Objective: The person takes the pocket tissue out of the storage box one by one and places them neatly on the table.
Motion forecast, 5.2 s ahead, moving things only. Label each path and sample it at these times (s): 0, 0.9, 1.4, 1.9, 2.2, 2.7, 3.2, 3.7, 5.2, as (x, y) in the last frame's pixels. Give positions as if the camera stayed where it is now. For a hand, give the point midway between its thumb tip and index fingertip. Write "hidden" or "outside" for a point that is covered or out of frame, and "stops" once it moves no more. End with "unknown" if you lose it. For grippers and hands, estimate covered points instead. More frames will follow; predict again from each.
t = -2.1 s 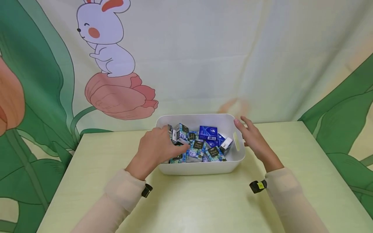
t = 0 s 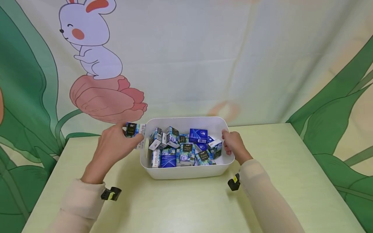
floral pocket tissue pack: (134, 130) (97, 148) stops
floral pocket tissue pack: (156, 138) (156, 138) (156, 138) (156, 138) (156, 138) (158, 135) (170, 141) (167, 137) (107, 147)
left hand: (136, 127) (102, 147) (110, 136) (142, 121) (153, 125) (156, 140) (166, 138) (164, 135) (112, 148)

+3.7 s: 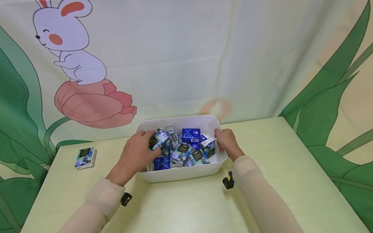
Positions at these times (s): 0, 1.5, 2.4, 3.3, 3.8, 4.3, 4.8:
floral pocket tissue pack: (157, 139) (99, 153) (97, 156) stops
dark blue pocket tissue pack: (161, 163) (161, 163) (161, 163) (166, 162) (166, 157) (160, 143) (133, 134)
left hand: (156, 137) (105, 153) (144, 138) (164, 158) (164, 158) (160, 139) (135, 131)

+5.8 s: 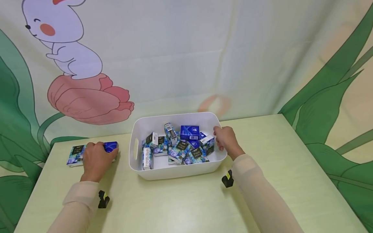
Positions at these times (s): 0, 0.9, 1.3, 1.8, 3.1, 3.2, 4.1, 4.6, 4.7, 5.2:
floral pocket tissue pack: (147, 158) (147, 158) (150, 162) hidden (161, 157) (162, 156) (114, 135) (122, 145) (122, 146) (121, 149)
left hand: (115, 144) (143, 137) (147, 149) (153, 152) (159, 154) (161, 152) (118, 133) (125, 146) (124, 146) (124, 131)

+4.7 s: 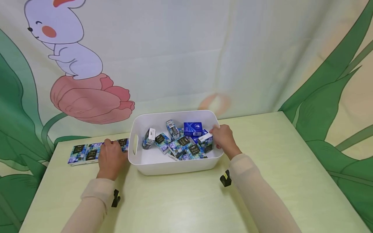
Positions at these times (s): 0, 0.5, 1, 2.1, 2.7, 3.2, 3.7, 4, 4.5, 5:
floral pocket tissue pack: (149, 138) (149, 138) (149, 138) hidden (128, 128) (80, 144) (70, 176) stops
left hand: (126, 145) (125, 130) (143, 122) (148, 137) (128, 129) (87, 143) (77, 172) (78, 170) (96, 148) (132, 132)

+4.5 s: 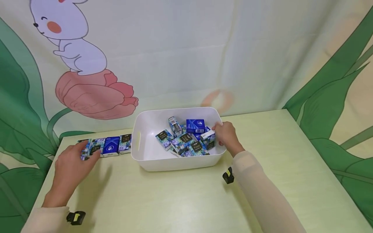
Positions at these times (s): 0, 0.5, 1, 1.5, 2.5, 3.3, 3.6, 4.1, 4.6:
floral pocket tissue pack: (166, 139) (166, 139) (166, 139) (168, 141) (157, 137) (108, 142) (95, 158) (94, 162) hidden
left hand: (100, 143) (135, 128) (160, 133) (165, 138) (157, 135) (114, 140) (102, 156) (99, 160) (124, 138)

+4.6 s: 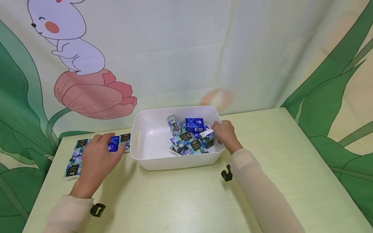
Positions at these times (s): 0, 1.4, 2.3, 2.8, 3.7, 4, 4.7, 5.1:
floral pocket tissue pack: (182, 140) (183, 140) (151, 132) (113, 142) (109, 161) stops
left hand: (124, 137) (178, 140) (148, 133) (115, 142) (114, 160) (123, 144) (167, 125) (179, 128)

